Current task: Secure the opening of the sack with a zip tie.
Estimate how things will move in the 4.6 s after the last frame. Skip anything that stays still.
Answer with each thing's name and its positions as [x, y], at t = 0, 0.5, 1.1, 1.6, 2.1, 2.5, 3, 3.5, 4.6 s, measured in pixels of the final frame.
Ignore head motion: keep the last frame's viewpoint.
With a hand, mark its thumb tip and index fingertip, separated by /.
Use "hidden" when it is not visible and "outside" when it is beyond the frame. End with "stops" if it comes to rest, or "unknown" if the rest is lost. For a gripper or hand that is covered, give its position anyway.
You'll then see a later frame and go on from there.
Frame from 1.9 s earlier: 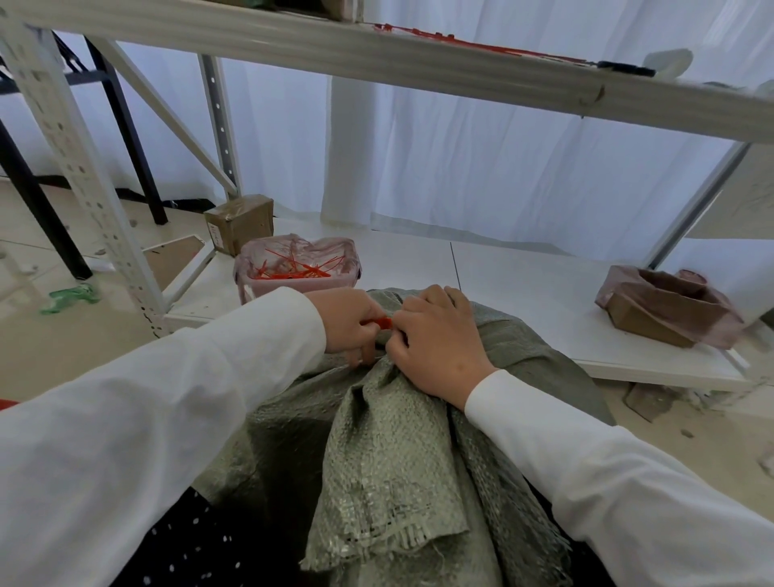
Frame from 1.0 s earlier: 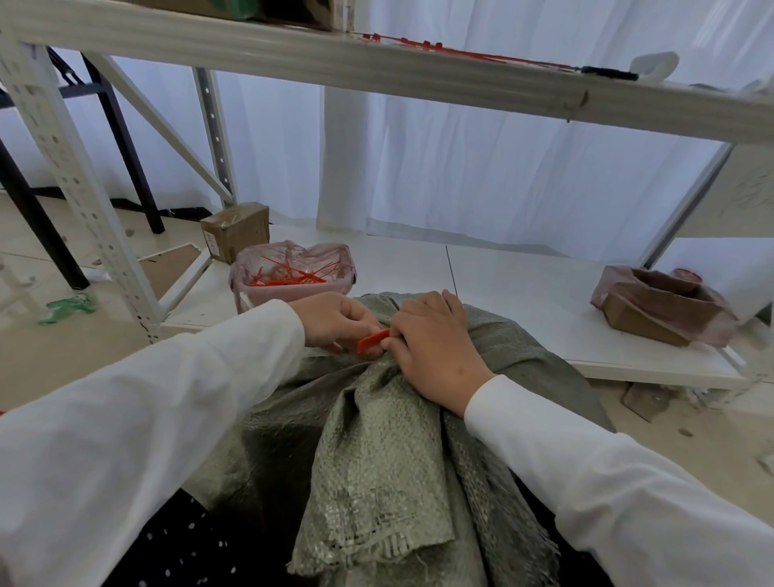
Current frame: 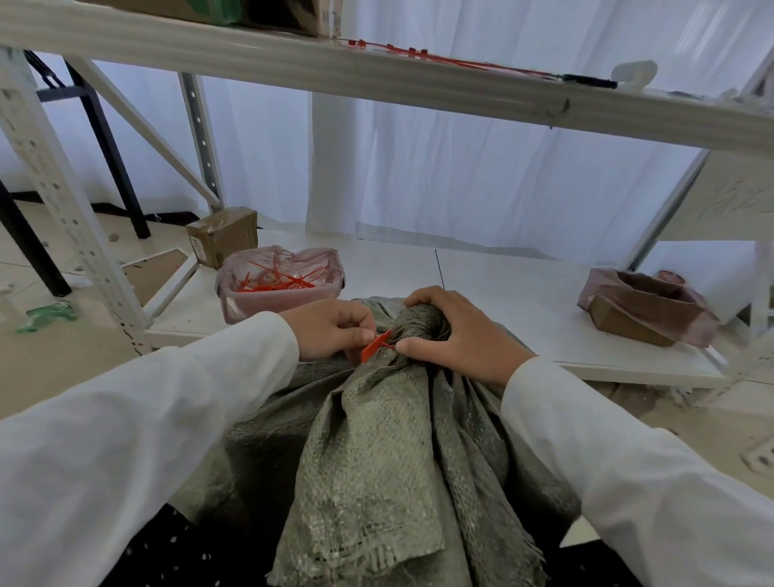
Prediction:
red zip tie: [376, 345] [380, 346] [373, 352] [381, 345] [385, 373] [379, 366] [379, 357] hidden [382, 359]
left hand: [374, 331]/[374, 342] [378, 333]/[375, 343] [380, 337]/[376, 347] [388, 334]/[383, 342] [378, 365]/[382, 374] [379, 351]/[375, 359] [380, 343]/[374, 354] [378, 345]/[375, 353] [389, 337]/[386, 348]
right hand: [396, 346]/[401, 301] [397, 351]/[390, 326] [394, 348]/[388, 364] [390, 344]/[393, 353] [382, 378]/[403, 329] [401, 373]/[385, 351] [397, 363]/[385, 344] [368, 358]/[376, 354] [378, 357]/[386, 364]

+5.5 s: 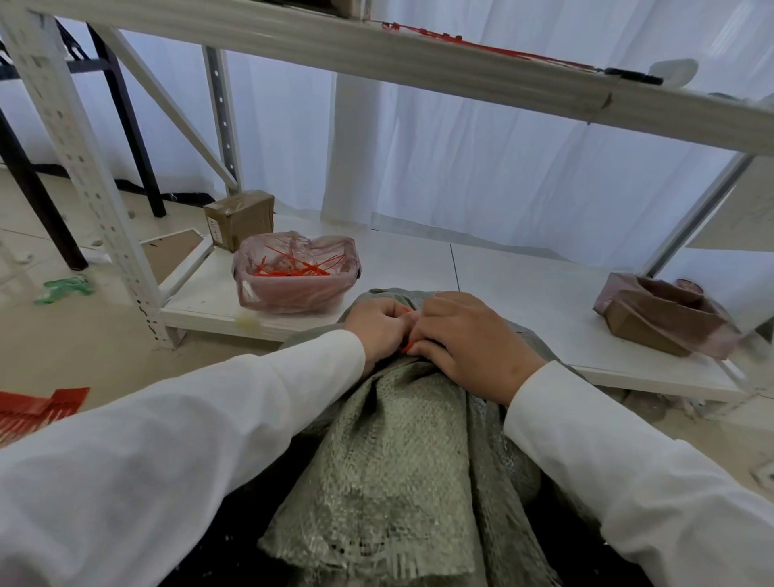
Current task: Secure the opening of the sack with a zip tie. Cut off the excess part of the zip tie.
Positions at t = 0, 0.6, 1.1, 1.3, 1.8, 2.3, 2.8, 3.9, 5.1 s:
green woven sack: [405, 442] [418, 433] [416, 425] [425, 421] [431, 420] [427, 425] [437, 425] [406, 421] [406, 421]
red zip tie: [409, 346] [409, 325] [395, 332] [395, 332] [405, 352] [428, 357] [433, 356] [416, 332] [415, 332]
black-handled scissors: [626, 74] [626, 74] [626, 74] [626, 74] [626, 74] [626, 74] [626, 74] [626, 74] [606, 151]
left hand: [421, 313]/[419, 326] [408, 296]/[413, 317] [432, 375]/[397, 317] [430, 363]/[395, 310] [449, 371]/[405, 319] [450, 375]/[434, 343] [425, 340]/[431, 338] [402, 290]/[394, 304] [408, 229]/[405, 231]
right hand: [407, 344]/[412, 354] [433, 328]/[444, 278] [431, 332]/[432, 319] [433, 318]/[437, 318] [394, 331]/[457, 301] [412, 339]/[455, 310] [419, 334]/[462, 305] [510, 186]/[525, 174] [612, 156]/[627, 147]

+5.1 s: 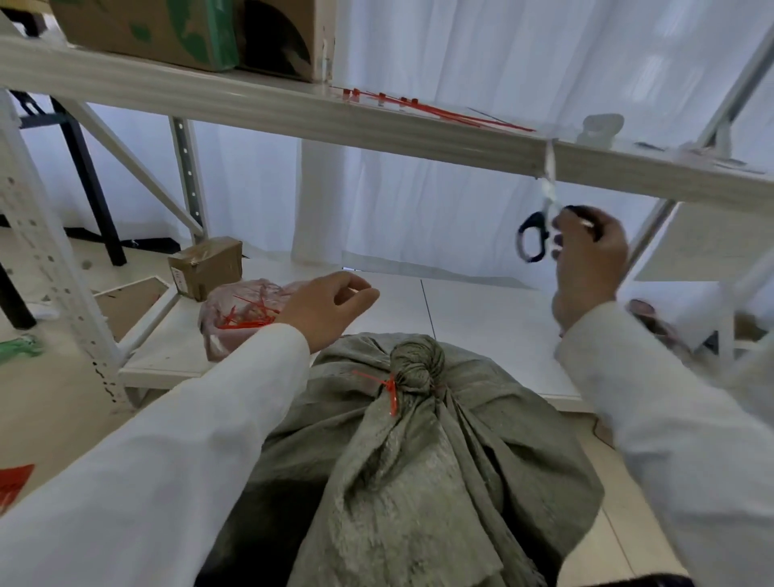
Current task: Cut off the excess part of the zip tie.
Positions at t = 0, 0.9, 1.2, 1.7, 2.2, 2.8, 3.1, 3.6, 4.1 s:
red zip tie: [391, 390] [383, 384] [380, 382] [386, 391] [382, 387] [384, 391] [368, 379] [373, 379] [377, 379]
black-handled scissors: [553, 212] [402, 340] [396, 386] [398, 403] [400, 402] [389, 407] [385, 406] [395, 356] [428, 300]
left hand: [378, 288]/[375, 288] [380, 344]/[391, 357] [354, 363]/[356, 376] [364, 363]/[360, 367] [363, 355]/[360, 356] [366, 367]/[358, 376] [355, 362]/[349, 372] [286, 322]/[288, 331] [256, 292]/[248, 275]
right hand: [559, 216]/[571, 208] [407, 311]/[370, 382] [395, 337]/[378, 429] [398, 365]/[388, 454] [398, 363]/[387, 449] [380, 359]/[364, 436] [368, 371]/[369, 430] [383, 341]/[374, 380] [408, 295]/[404, 322]

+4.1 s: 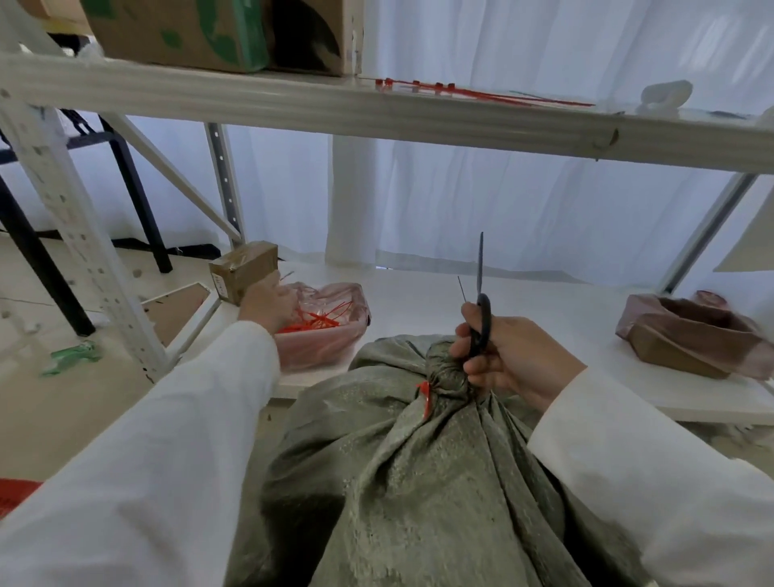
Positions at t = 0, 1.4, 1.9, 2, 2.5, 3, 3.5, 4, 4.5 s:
green woven sack: [417, 472] [417, 472] [417, 472] [417, 472] [417, 472] [453, 494] [560, 489] [674, 515] [686, 510]
black-handled scissors: [480, 305] [477, 234] [621, 89] [605, 105] [615, 108] stops
left hand: [293, 298]/[284, 281] [431, 221]/[477, 258] [350, 261]/[368, 269] [347, 268]/[360, 277] [458, 420]/[414, 305] [412, 454]/[424, 331] [565, 428]/[520, 354] [544, 423]/[516, 381] [531, 428]/[508, 395]
right hand: [456, 300]/[453, 329] [518, 237]/[499, 225] [642, 96]/[636, 91] [623, 111]/[624, 100] [447, 399]/[461, 334] [435, 396]/[462, 352] [615, 364]/[648, 312] [656, 427]/[688, 377] [671, 499]/[653, 405]

